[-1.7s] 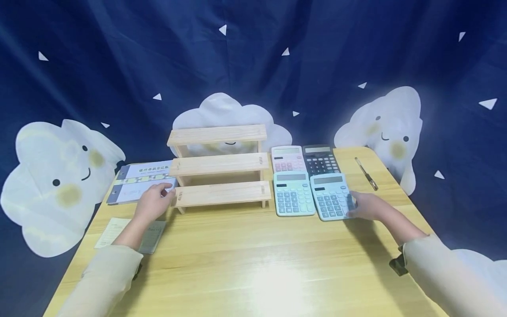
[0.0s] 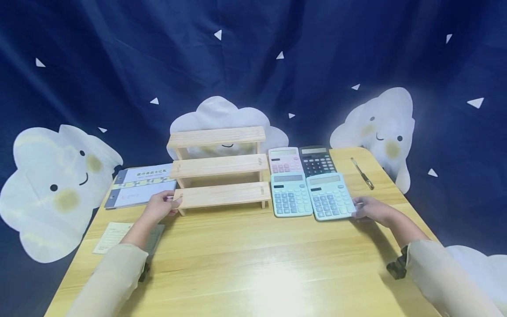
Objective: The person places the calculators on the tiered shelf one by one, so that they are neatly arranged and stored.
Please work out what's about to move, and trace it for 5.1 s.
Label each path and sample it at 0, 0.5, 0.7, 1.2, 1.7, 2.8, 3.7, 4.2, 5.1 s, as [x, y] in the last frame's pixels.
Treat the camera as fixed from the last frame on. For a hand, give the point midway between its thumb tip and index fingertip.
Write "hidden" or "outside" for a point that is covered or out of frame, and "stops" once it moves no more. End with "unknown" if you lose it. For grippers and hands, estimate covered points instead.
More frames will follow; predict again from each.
light blue calculator: [330, 196] [331, 195] [332, 194] [332, 172] [307, 153] [250, 124] [246, 126] stops
right hand: [352, 213] [352, 211] [354, 209] [352, 190] [328, 170] [266, 139] [260, 143] [261, 144] [282, 146]

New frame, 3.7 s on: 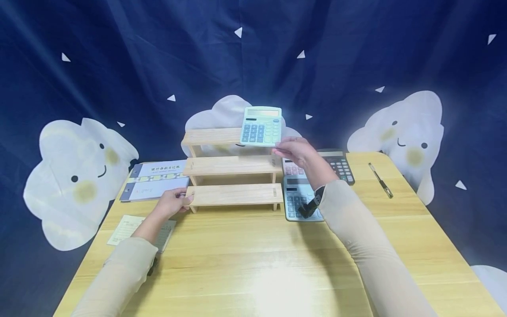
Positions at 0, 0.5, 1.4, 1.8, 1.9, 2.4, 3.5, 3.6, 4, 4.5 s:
mint green calculator: [302, 198] [302, 198] [302, 198] [302, 198] [302, 198] [302, 198] [303, 197] [302, 196] [301, 195] [306, 188]
right hand: [275, 144] [276, 145] [298, 147] [325, 162] [330, 168] [332, 199] [321, 213] [320, 211] [319, 208] [325, 202]

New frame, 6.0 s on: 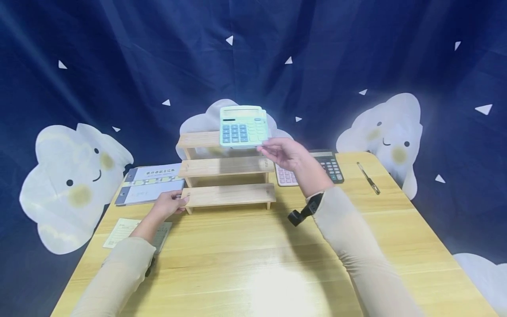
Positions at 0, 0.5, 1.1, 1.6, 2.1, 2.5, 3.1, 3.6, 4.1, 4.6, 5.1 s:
mint green calculator: [242, 126] [210, 130] [206, 135] [207, 134] [210, 132] stops
right hand: [263, 143] [228, 144] [217, 147] [215, 145] [219, 148] [220, 147] [219, 153] [229, 164] [287, 141] [324, 158] unknown

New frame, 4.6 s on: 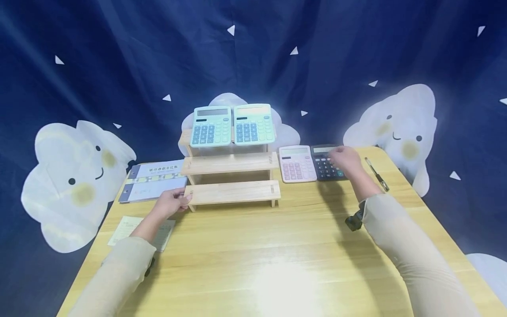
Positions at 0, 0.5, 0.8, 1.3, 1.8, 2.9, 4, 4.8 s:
black calculator: [329, 163] [329, 163] [329, 163] [329, 162] [329, 161] [332, 155] [306, 165] [266, 172]

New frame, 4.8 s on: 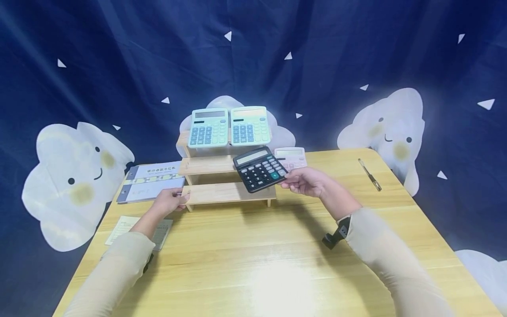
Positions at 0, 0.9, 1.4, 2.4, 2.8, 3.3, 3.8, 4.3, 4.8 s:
black calculator: [261, 169] [246, 161] [244, 160] stops
right hand: [284, 178] [260, 179] [257, 178] [256, 173] [256, 173] [266, 173] [287, 155] [293, 157] [303, 166]

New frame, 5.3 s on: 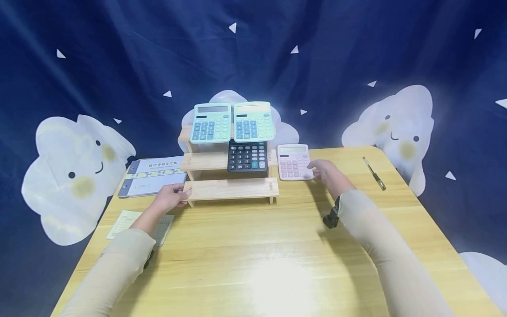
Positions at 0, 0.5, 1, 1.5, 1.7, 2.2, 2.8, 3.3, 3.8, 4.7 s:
pink calculator: [295, 162] [295, 162] [295, 162] [294, 161] [294, 161] [296, 161] [308, 158] [306, 149] [267, 153] [209, 172]
right hand: [310, 168] [307, 177] [308, 179] [308, 180] [306, 180] [306, 177] [324, 172] [326, 163] [295, 165] [234, 180]

